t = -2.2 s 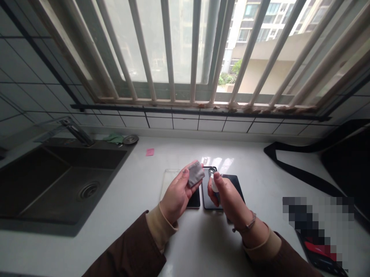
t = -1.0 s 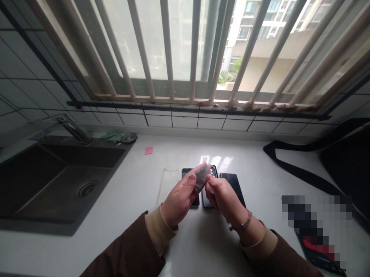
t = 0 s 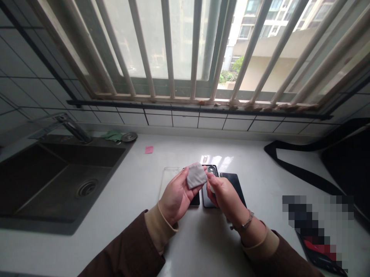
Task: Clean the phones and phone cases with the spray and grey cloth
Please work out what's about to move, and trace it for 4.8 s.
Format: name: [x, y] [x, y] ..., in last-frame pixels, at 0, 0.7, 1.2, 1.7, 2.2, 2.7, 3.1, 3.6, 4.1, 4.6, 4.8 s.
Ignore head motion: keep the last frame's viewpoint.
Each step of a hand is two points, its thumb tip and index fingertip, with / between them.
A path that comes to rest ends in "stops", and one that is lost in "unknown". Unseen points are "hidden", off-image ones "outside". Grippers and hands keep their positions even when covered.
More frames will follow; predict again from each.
left hand: [189, 167]/[199, 164] [195, 173]/[205, 165] [197, 174]/[206, 166] [196, 173]/[206, 165] [196, 173]/[205, 165] [183, 166]/[199, 165] [185, 167]/[202, 166] [188, 167]/[200, 166] [186, 166]/[198, 167] [193, 170]/[202, 167] [190, 169]/[201, 167]
right hand: [207, 174]/[214, 199] [204, 175]/[211, 200] [204, 176]/[210, 201] [204, 175]/[210, 203] [205, 174]/[212, 202] [201, 179]/[212, 197] [201, 178]/[211, 197] [204, 175]/[211, 196] [212, 168]/[213, 184] [201, 177]/[209, 199] [201, 176]/[209, 198]

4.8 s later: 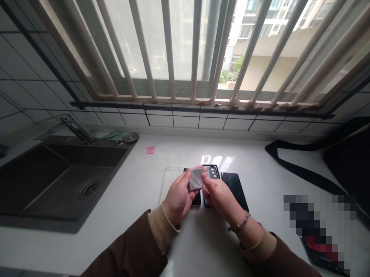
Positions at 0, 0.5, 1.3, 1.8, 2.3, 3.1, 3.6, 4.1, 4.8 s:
small spray bottle: hidden hidden [208, 149] [195, 151] stops
small clear bottle cap: [206, 159] [206, 159] hidden hidden [206, 156] [203, 146] [201, 141] [202, 136] [195, 142]
left hand: [191, 168]/[202, 166] [191, 168]/[202, 166] [198, 177]/[202, 173] [196, 177]/[200, 174] [195, 175]/[200, 174] [195, 174]/[199, 174] [195, 175]/[199, 175] [193, 174]/[199, 174] [191, 173]/[200, 174]
right hand: [202, 175]/[210, 197] [200, 177]/[209, 199] [204, 144]/[204, 148] [192, 153]/[194, 147] [206, 158]/[204, 152] [197, 149]/[189, 149] [199, 143]/[198, 142] [200, 136]/[200, 134] [195, 143]/[191, 139]

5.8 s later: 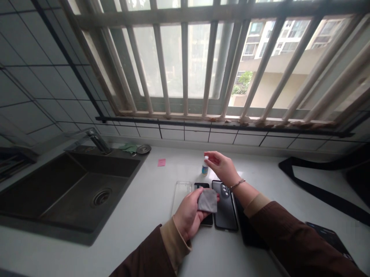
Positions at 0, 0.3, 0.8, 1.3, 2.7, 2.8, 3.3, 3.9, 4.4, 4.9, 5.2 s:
grey cloth: [208, 200] [208, 200] [208, 199] [208, 199] [219, 196] [219, 195] [221, 191] [225, 189] [220, 197] [224, 193] [226, 188]
clear phone case: [181, 196] [181, 196] [181, 196] [181, 196] [181, 196] [181, 196] [184, 201] [189, 188] [206, 196] [204, 203] [203, 207]
left hand: [203, 188]/[212, 189] [204, 189]/[212, 189] [205, 188]/[211, 189] [205, 188]/[211, 188] [214, 190]/[218, 188] [215, 190]/[218, 190] [180, 186]/[174, 187] [184, 177]/[184, 179] [202, 183]/[204, 187] [198, 180]/[208, 184] [194, 180]/[208, 189]
right hand: [206, 161]/[205, 155] [211, 159]/[212, 151] [222, 164]/[220, 162] [218, 170]/[216, 171] [226, 188]/[218, 192] [226, 187]/[219, 191] [228, 184]/[224, 186] [230, 183]/[226, 184] [224, 189]/[218, 191] [227, 186]/[223, 187] [229, 184]/[226, 183]

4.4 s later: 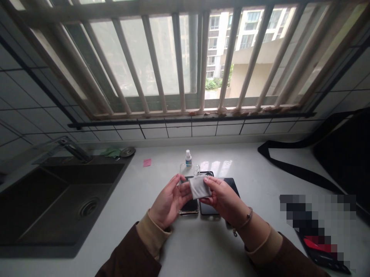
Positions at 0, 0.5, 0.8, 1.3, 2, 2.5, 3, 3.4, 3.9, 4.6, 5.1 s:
grey cloth: [199, 187] [203, 182] [206, 178] [191, 185] [193, 184] [188, 190] [180, 211] [194, 188] [186, 189] [181, 211] [187, 188]
clear phone case: [188, 189] [188, 196] [187, 199] [197, 214] [197, 216] [195, 213] [180, 197] [183, 200] [188, 206] [177, 195] [190, 207]
left hand: [182, 176]/[184, 181] [178, 174]/[190, 177] [175, 175]/[190, 182] [185, 180]/[203, 185] [187, 181]/[202, 181] [180, 179]/[197, 178] [169, 175]/[184, 175] [172, 174]/[187, 176] [180, 176]/[196, 180] [165, 173]/[181, 174] [180, 175]/[199, 179]
right hand: [202, 179]/[198, 181] [205, 175]/[203, 177] [208, 174]/[206, 174] [197, 193]/[188, 183] [195, 195]/[184, 186] [194, 199]/[180, 195] [186, 215]/[177, 217] [201, 183]/[194, 184] [195, 197]/[185, 193] [189, 207]/[183, 210] [197, 195]/[185, 186]

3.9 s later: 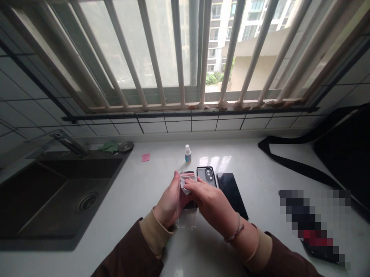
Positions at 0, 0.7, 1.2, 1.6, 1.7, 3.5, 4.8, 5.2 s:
grey cloth: [186, 184] [181, 206] [187, 183] [185, 188] [182, 195] [203, 176] [195, 180] [199, 173]
clear phone case: [187, 201] [176, 190] [189, 202] [184, 198] [179, 192] [196, 187] [191, 203] [189, 203]
left hand: [179, 172]/[195, 175] [164, 168]/[180, 170] [179, 170]/[198, 174] [170, 170]/[186, 170] [163, 169]/[181, 168] [204, 198]/[195, 169] [199, 197]/[200, 182] [183, 172]/[198, 178]
right hand: [194, 192]/[184, 188] [189, 202]/[182, 205] [197, 190]/[185, 182] [195, 194]/[183, 194] [193, 198]/[181, 203] [207, 174]/[201, 173] [207, 185]/[196, 177] [206, 178]/[198, 170]

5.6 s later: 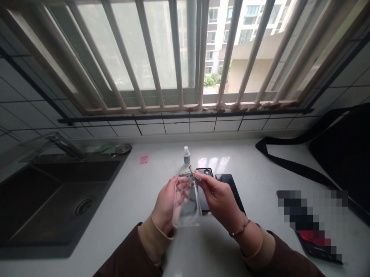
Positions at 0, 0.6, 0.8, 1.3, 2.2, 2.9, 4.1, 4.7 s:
grey cloth: [195, 175] [189, 189] [186, 192] [187, 192] [198, 180] [191, 181] [182, 191] [188, 186]
clear phone case: [186, 201] [174, 189] [170, 185] [167, 180] [193, 199] [185, 202] [185, 207] [190, 202]
left hand: [180, 178]/[188, 178] [159, 170]/[173, 170] [151, 169]/[167, 165] [171, 175]/[155, 166] [205, 206]/[191, 175] [183, 175]/[186, 176] [178, 173]/[190, 173] [181, 179]/[186, 172]
right hand: [200, 184]/[193, 174] [192, 190]/[184, 189] [191, 187]/[185, 187] [190, 188]/[186, 190] [204, 189]/[197, 178] [200, 192]/[188, 183] [193, 197]/[178, 188] [193, 194]/[182, 186]

